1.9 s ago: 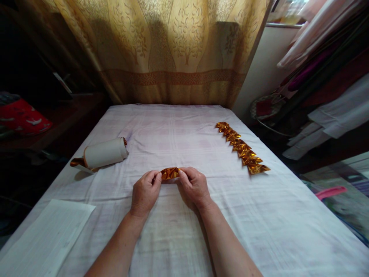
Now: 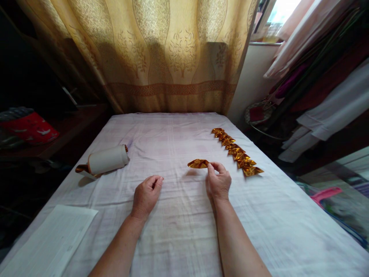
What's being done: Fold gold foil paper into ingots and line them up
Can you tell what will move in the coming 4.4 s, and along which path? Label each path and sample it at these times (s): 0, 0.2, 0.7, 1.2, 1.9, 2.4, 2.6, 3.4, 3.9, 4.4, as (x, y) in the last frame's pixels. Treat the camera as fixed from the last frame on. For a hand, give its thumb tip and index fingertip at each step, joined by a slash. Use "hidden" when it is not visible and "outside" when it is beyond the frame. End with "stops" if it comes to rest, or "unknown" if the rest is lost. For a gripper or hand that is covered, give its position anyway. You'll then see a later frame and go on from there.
gold foil ingot: (198, 164) (198, 164) (197, 164) (196, 165) (234, 156) (220, 155) (219, 155) (205, 149) (199, 134) (208, 133)
right hand: (211, 163)/(208, 166) (210, 163)/(208, 166) (208, 163)/(207, 166) (208, 163)/(206, 166) (246, 161)/(244, 161) (232, 156)/(231, 157) (230, 155)/(229, 156) (214, 147)/(213, 147) (207, 134)/(206, 135) unknown

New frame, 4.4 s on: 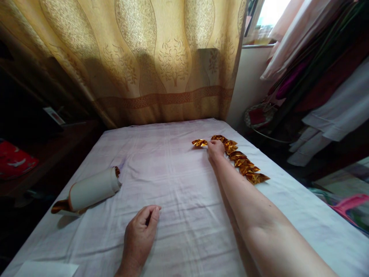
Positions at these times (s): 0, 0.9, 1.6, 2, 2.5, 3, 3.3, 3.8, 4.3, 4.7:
gold foil ingot: (208, 143) (227, 140) (267, 152) (255, 155) (247, 148) (242, 157) (224, 159) (246, 161) (221, 187) (221, 187)

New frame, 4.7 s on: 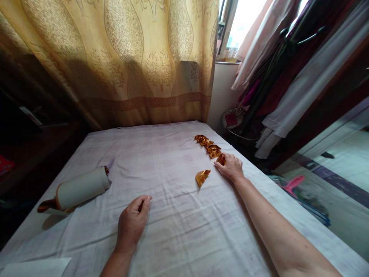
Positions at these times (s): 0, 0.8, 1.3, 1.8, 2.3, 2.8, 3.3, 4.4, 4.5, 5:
right hand: (216, 162)/(220, 155) (214, 161)/(218, 158) (205, 149)/(212, 143) (209, 153)/(208, 147) (205, 150)/(204, 147) (221, 152)/(217, 150) (216, 154)/(213, 154) unknown

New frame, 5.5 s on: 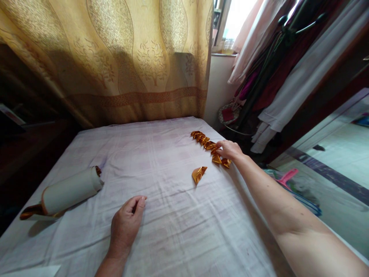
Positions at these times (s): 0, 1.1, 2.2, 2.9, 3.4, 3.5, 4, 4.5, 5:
gold foil ingot: (199, 175) (199, 175) (199, 175) (199, 175) (199, 175) (199, 175) (197, 177) (230, 165) (226, 164)
gold foil ingot: (226, 163) (226, 163) (226, 163) (220, 158) stops
right hand: (217, 150)/(215, 148) (218, 146)/(213, 146) (236, 159)/(227, 155) (224, 156)/(219, 156) (223, 153)/(219, 152) (225, 153)/(220, 151) (204, 172)/(199, 170) (238, 164)/(233, 163) (234, 163)/(229, 158)

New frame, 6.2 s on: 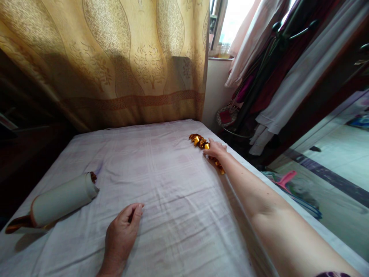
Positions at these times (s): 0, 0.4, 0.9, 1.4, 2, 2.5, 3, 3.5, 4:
left hand: (140, 207)/(141, 208) (140, 207)/(141, 208) (141, 207)/(142, 208) (140, 208)/(141, 209) (140, 207)/(141, 210) (140, 207)/(142, 208) (139, 205)/(142, 206) (126, 210)/(130, 206) (77, 207)/(64, 188)
right hand: (205, 152)/(209, 140) (202, 148)/(206, 139) (196, 147)/(197, 140) (194, 144)/(195, 140) (194, 143)/(197, 138) (195, 148)/(193, 145) (180, 200)/(175, 195) (186, 212)/(179, 207) (187, 214)/(180, 210)

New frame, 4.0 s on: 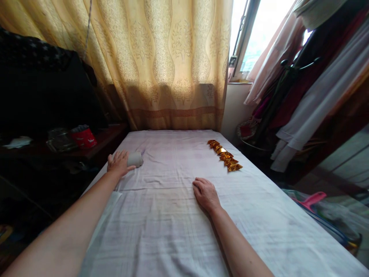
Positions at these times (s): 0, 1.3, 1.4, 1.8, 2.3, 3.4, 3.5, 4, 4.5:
gold foil sheet: hidden (143, 149) (155, 159) (181, 191) (176, 201) (174, 195) (174, 196) (174, 199) (176, 178)
left hand: (134, 165)/(130, 154) (138, 153)/(139, 154) (150, 160)/(150, 163) (178, 191)/(178, 196) (177, 208)/(177, 201) (169, 187)/(168, 187) (169, 188)/(168, 187) (169, 186)/(168, 187) (172, 152)/(182, 169)
right hand: (195, 186)/(191, 184) (196, 187)/(192, 183) (197, 186)/(192, 181) (190, 196)/(182, 180) (185, 201)/(183, 204) (183, 187)/(184, 185) (183, 189)/(183, 186) (185, 183)/(184, 183) (219, 149)/(217, 151)

